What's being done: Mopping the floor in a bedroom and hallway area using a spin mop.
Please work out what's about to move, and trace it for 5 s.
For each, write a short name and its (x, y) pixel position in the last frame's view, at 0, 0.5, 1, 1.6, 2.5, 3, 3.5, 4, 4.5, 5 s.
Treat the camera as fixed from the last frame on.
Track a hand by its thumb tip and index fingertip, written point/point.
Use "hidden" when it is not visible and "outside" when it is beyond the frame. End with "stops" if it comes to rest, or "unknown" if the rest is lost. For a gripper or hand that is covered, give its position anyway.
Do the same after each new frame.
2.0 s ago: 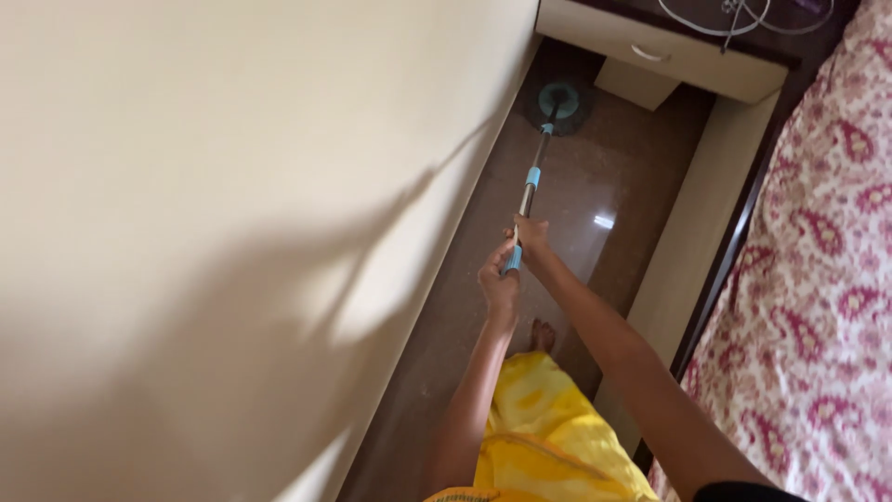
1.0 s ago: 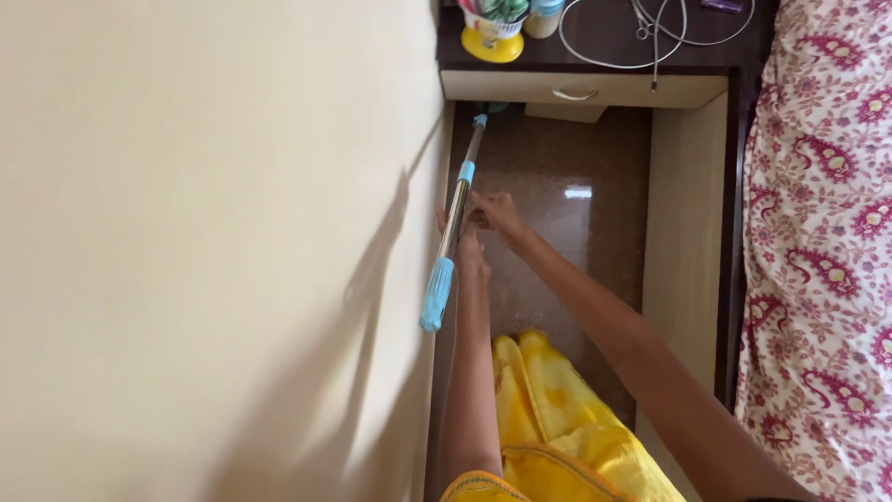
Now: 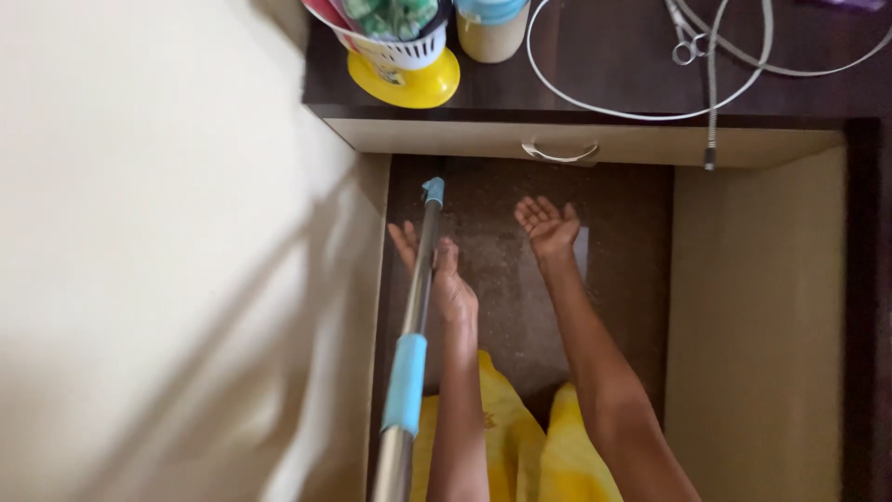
blue and steel spin mop: (407, 379) (420, 306) (428, 290) (426, 326) (395, 414) (405, 449) outside outside outside outside
small square wooden stool: (562, 162) (562, 162) (542, 161) (572, 179) (568, 277) (584, 285) (631, 381) stops
left hand: (449, 240)/(389, 229) (443, 225)/(407, 214) (453, 214)/(422, 199) (450, 244)/(425, 227) (413, 367)/(390, 343) (412, 412)/(404, 389) outside/(378, 473) outside outside unknown
right hand: (569, 203)/(538, 198) (596, 146)/(582, 130) (605, 124)/(597, 113) (585, 185)/(582, 182) (568, 345)/(556, 354) (614, 350)/(609, 355) (626, 443)/(634, 459) outside outside outside

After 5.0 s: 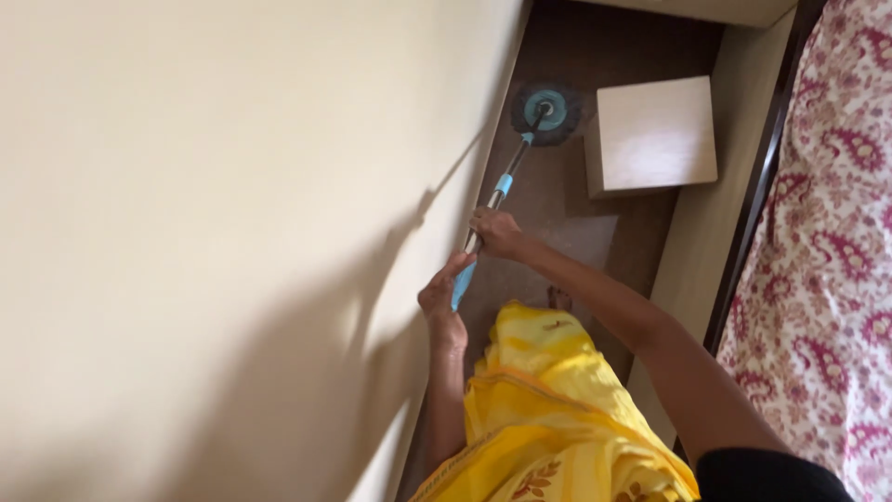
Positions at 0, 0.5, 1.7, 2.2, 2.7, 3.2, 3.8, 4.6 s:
blue and steel spin mop: (505, 184) (507, 153) (565, 54) (636, 46) (571, 73) (479, 169) (517, 97) outside
left hand: (446, 275)/(457, 255) (473, 230)/(475, 219) (498, 126)/(507, 123) (575, 100)/(583, 98) (513, 107)/(525, 103) (388, 206)/(353, 166) (523, 97)/(503, 82) outside
right hand: (479, 238)/(474, 227) (484, 205)/(477, 192) (539, 105)/(542, 93) (602, 92)/(614, 87) (534, 118)/(545, 115) (460, 181)/(463, 177) (522, 139)/(529, 123) (646, 193)/(636, 205)

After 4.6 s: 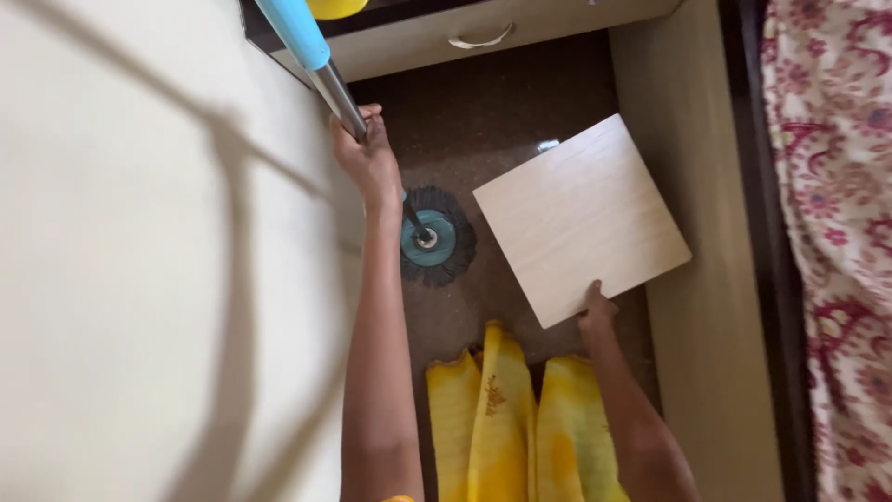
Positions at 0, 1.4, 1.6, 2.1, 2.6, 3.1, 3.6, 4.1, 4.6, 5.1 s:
blue and steel spin mop: (323, 72) outside outside outside outside (359, 49) (304, 468) outside outside outside
small square wooden stool: (581, 220) (537, 97) (541, 100) (540, 83) (520, 87) stops
left hand: (375, 116)/(367, 114) (435, 29)/outside (440, 28)/outside (447, 40)/outside (438, 32)/outside (408, 157)/(398, 154) outside/(253, 457) unknown
right hand: (593, 285)/(586, 296) (520, 125)/(522, 135) (523, 133)/(518, 138) (498, 81)/(505, 89) (490, 130)/(493, 149) (467, 155)/(515, 59) (223, 489)/(232, 461) outside outside outside

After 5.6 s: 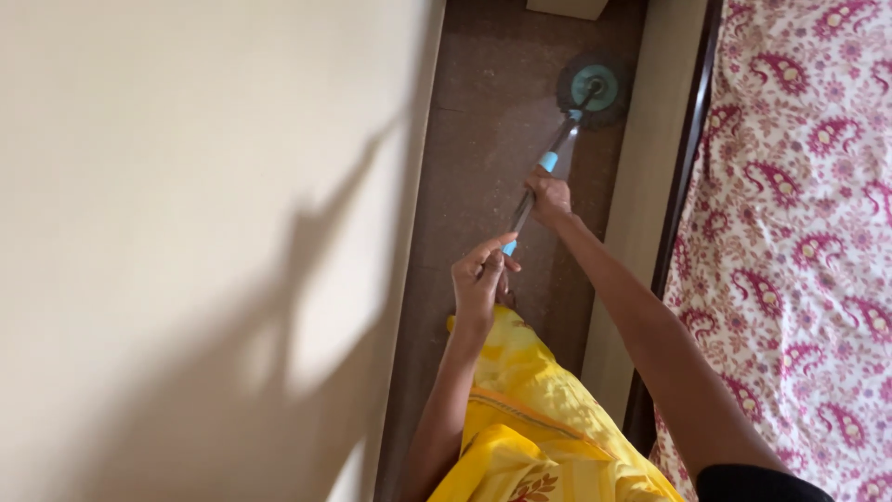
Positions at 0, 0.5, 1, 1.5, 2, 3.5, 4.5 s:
blue and steel spin mop: (548, 162) (442, 307) (377, 425) (439, 306) (530, 299) outside (500, 481)
left hand: (499, 251)/(508, 236) (401, 445)/(415, 426) outside (399, 428)/(407, 425) (481, 403)/(492, 404) outside outside
right hand: (525, 196)/(527, 187) (441, 303)/(437, 299) (391, 412)/(385, 409) (430, 322)/(439, 309) (507, 308)/(521, 300) outside (497, 439)/(494, 435)

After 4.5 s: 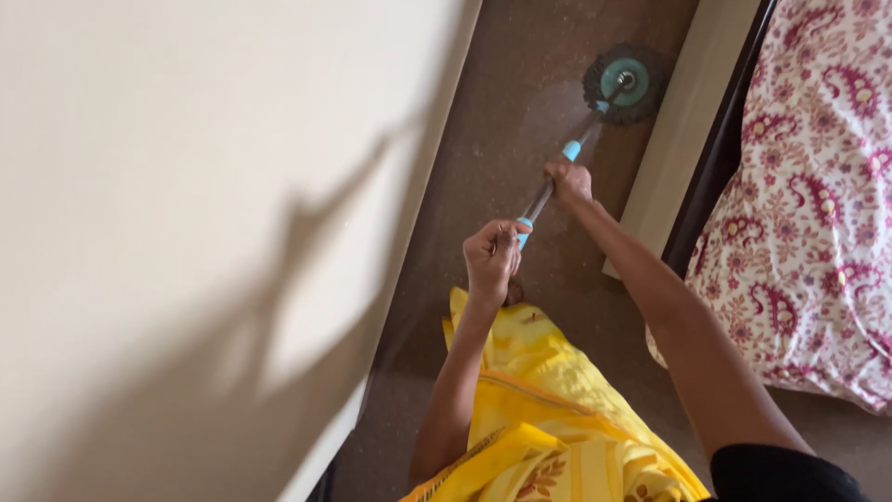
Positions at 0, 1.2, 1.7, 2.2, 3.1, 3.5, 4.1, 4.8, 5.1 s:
blue and steel spin mop: (571, 151) (354, 439) (414, 307) (515, 276) (360, 480) outside (395, 396) (456, 417) (377, 493)
left hand: (510, 228)/(525, 235) outside (350, 430)/(363, 434) (439, 360)/(450, 367) outside outside outside outside outside
right hand: (550, 183)/(549, 177) (375, 408)/(371, 406) (424, 310)/(419, 306) (489, 289)/(506, 282) (367, 448)/(372, 442) outside/(335, 501) (401, 385)/(397, 381) (443, 394)/(455, 394) (380, 459)/(387, 457)

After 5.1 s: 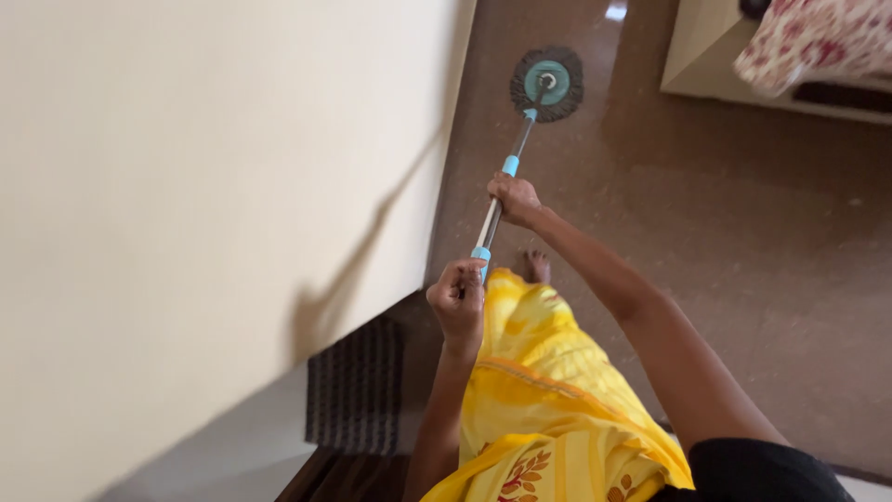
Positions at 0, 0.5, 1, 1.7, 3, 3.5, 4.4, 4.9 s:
blue and steel spin mop: (510, 166) (419, 306) (447, 244) (622, 193) (425, 304) (385, 344) (535, 110) (625, 166)
left hand: (474, 264)/(481, 267) (347, 445)/(357, 449) (387, 355)/(395, 359) (544, 249)/(546, 253) (344, 435)/(354, 436) (324, 493)/(332, 490) (461, 180)/(468, 182) (512, 171)/(519, 182)
right hand: (489, 205)/(498, 198) (420, 312)/(417, 308) (443, 264)/(441, 262) (584, 218)/(585, 214) (423, 305)/(420, 301) (398, 337)/(397, 333) (500, 157)/(514, 150) (567, 184)/(574, 184)

